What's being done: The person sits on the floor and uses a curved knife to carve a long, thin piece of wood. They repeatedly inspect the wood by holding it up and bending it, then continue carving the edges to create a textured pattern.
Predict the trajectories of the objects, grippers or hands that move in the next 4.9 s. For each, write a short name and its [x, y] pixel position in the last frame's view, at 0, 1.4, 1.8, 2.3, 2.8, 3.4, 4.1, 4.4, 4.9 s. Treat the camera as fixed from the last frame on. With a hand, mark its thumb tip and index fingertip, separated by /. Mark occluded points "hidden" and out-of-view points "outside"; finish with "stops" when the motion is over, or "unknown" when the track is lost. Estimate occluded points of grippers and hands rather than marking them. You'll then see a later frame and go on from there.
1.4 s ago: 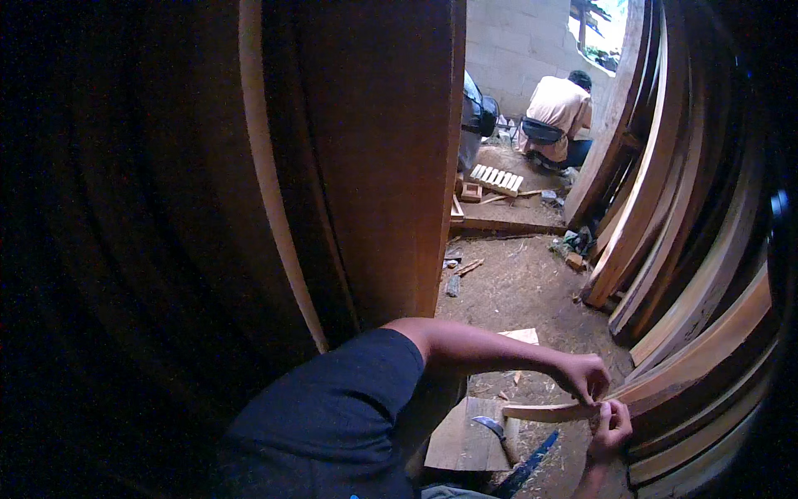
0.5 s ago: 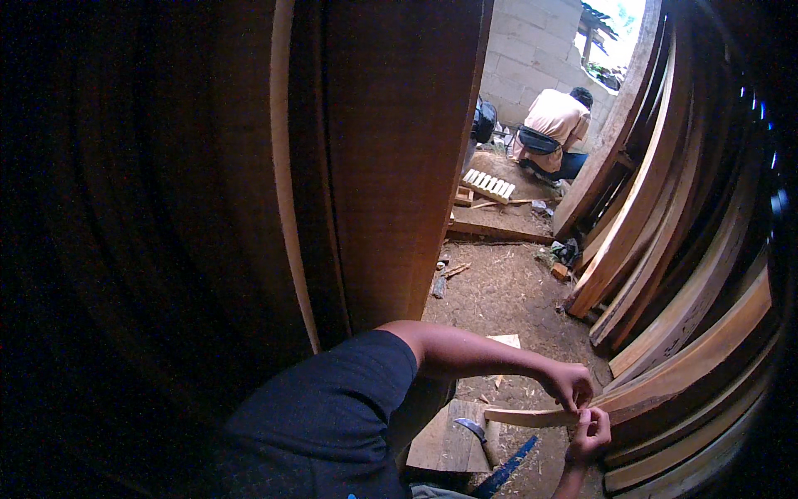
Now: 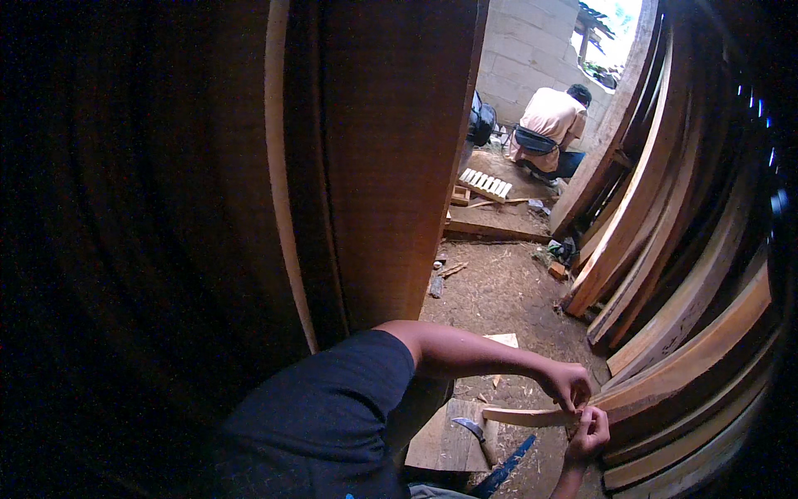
long pointed wooden stick: [542, 418] [548, 389] [548, 390] [544, 394] [548, 390] [560, 383] [560, 385] [556, 385] [541, 403]
left hand: [570, 417]/[573, 408] [578, 348]/[577, 351] [580, 346]/[577, 346] [580, 351]/[578, 351] [547, 372]/[561, 358] [527, 393]/[536, 382] [538, 398]/[540, 382] [540, 395]/[541, 382] [549, 415]/[541, 406]
right hand: [590, 409]/[586, 413] [546, 387]/[559, 376] [551, 385]/[561, 375] [535, 383]/[547, 375] [555, 382]/[557, 381] [602, 386]/[596, 384] [597, 386]/[596, 390] [598, 391]/[594, 388] [594, 392]/[578, 385]

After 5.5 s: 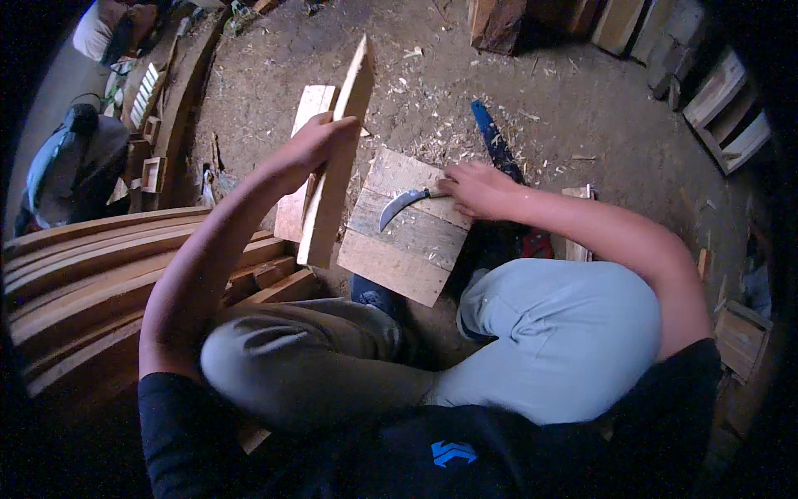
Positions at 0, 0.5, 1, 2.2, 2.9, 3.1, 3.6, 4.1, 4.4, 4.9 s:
long pointed wooden stick: [337, 157] [323, 170] [330, 204] [312, 223] [324, 219] [330, 221] [299, 214] [320, 217] [328, 218] [381, 237]
curved knife with wooden handle: [421, 193] [446, 204] [447, 186] [446, 223] [482, 140] [450, 202] [415, 219] [437, 238] [475, 117] [445, 141]
left hand: [350, 117]/[352, 133] [332, 133]/[341, 141] [337, 172]/[343, 182] [310, 197]/[316, 195] [329, 200]/[333, 201] [337, 204]/[340, 201] [299, 183]/[312, 186] [311, 187]/[328, 189] [324, 192]/[339, 189] [383, 234]/[388, 233]
right hand: [459, 203]/[447, 187] [469, 215]/[463, 203] [469, 188]/[478, 187] [468, 215]/[476, 215] [499, 149]/[508, 152] [472, 200]/[481, 200] [434, 215]/[445, 215] [456, 228]/[465, 228] [492, 122]/[498, 127] [464, 154]/[466, 147]

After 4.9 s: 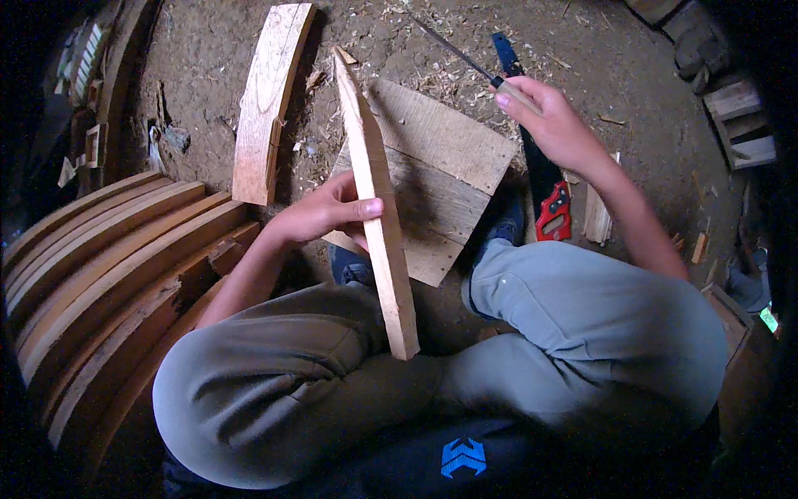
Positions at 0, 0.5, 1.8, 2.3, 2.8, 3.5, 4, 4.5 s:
long pointed wooden stick: [378, 206] [392, 218] [420, 228] stops
curved knife with wooden handle: [489, 77] [491, 97] [468, 131] [466, 134] [465, 132] [463, 132] [466, 129] [490, 117]
left hand: [383, 205]/[385, 197] [405, 229]/[404, 231] [431, 256]/[432, 267] [433, 255]/[433, 274] stops
right hand: [501, 98]/[498, 89] [497, 111]/[505, 112] [485, 136]/[502, 143] [479, 147]/[498, 148] [475, 148]/[497, 149] [475, 148]/[496, 147] [476, 147]/[497, 144] [488, 123]/[507, 126]

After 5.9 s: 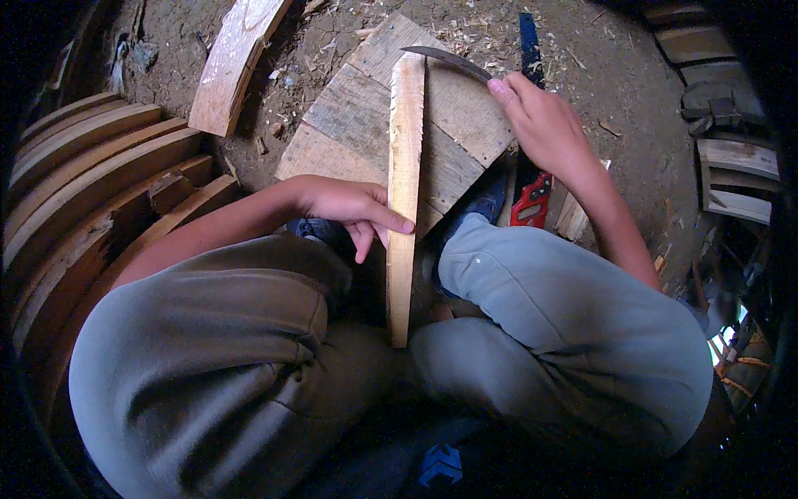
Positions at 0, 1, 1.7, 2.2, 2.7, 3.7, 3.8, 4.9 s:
curved knife with wooden handle: [480, 74] [473, 78] [476, 90] [479, 77] [477, 77] [463, 70] stops
right hand: [497, 89]/[512, 93] [478, 94]/[500, 106] [481, 105]/[504, 115] [483, 91]/[507, 102] [480, 94]/[504, 107] [470, 87]/[494, 100] [463, 79]/[489, 90] [467, 89]/[492, 101]

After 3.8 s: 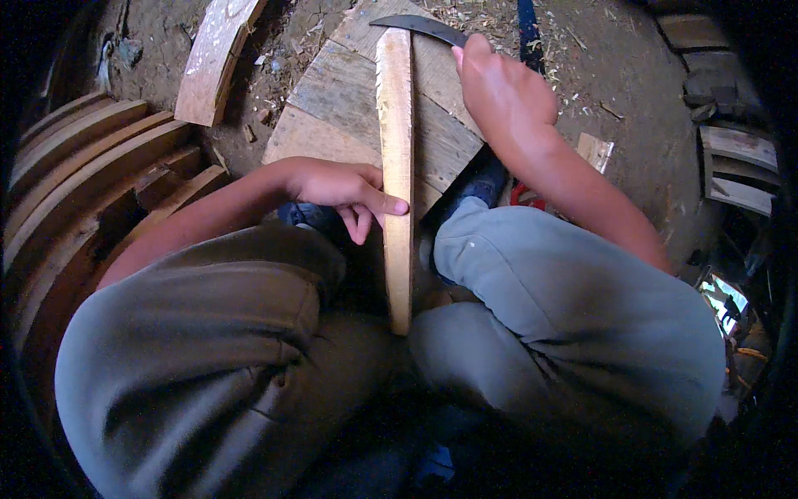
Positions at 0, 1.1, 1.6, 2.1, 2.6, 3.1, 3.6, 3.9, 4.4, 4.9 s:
curved knife with wooden handle: [451, 36] [452, 41] [470, 64] [459, 39] [470, 63] [465, 45] [475, 70] [461, 42] [473, 79] [451, 32]
right hand: [457, 52]/[484, 64] [461, 63]/[489, 75] [477, 81]/[504, 91] [465, 57]/[491, 65] [474, 80]/[500, 89] [471, 60]/[497, 69] [476, 84]/[500, 92] [467, 59]/[496, 70] [479, 95]/[504, 105] [468, 71]/[484, 66]

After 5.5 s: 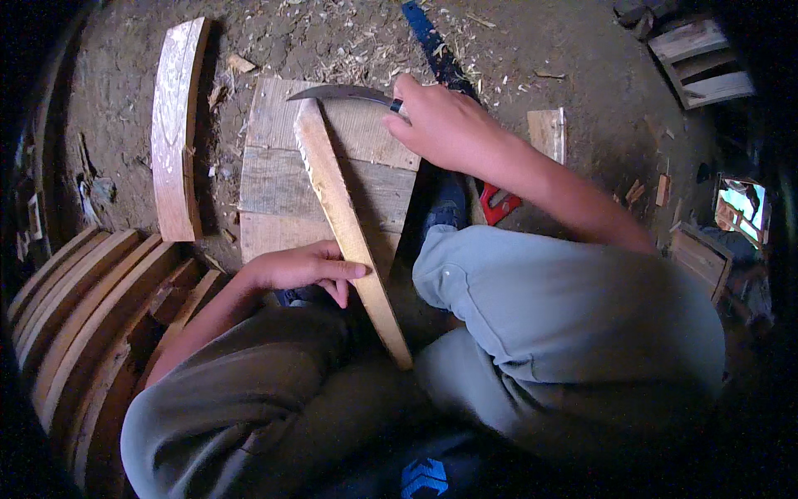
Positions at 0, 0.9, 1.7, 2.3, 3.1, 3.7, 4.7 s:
long pointed wooden stick: [348, 233] [350, 236] [348, 235] [334, 238] [333, 236] [332, 236] [327, 242]
curved knife with wooden handle: [384, 101] [369, 119] [391, 92] [314, 71] [308, 47] [303, 54] [273, 81]
left hand: [367, 267]/[363, 286] [368, 263]/[366, 285] [360, 267]/[363, 284] [345, 276]/[355, 273] [352, 281]/[357, 280] [351, 294]/[361, 281] [336, 288]/[358, 281]
right hand: [390, 115]/[412, 100] [380, 133]/[393, 115] [403, 105]/[407, 86] [285, 130]/[319, 110] [280, 101]/[307, 85] [274, 92]/[296, 87] [260, 137]/[269, 116]

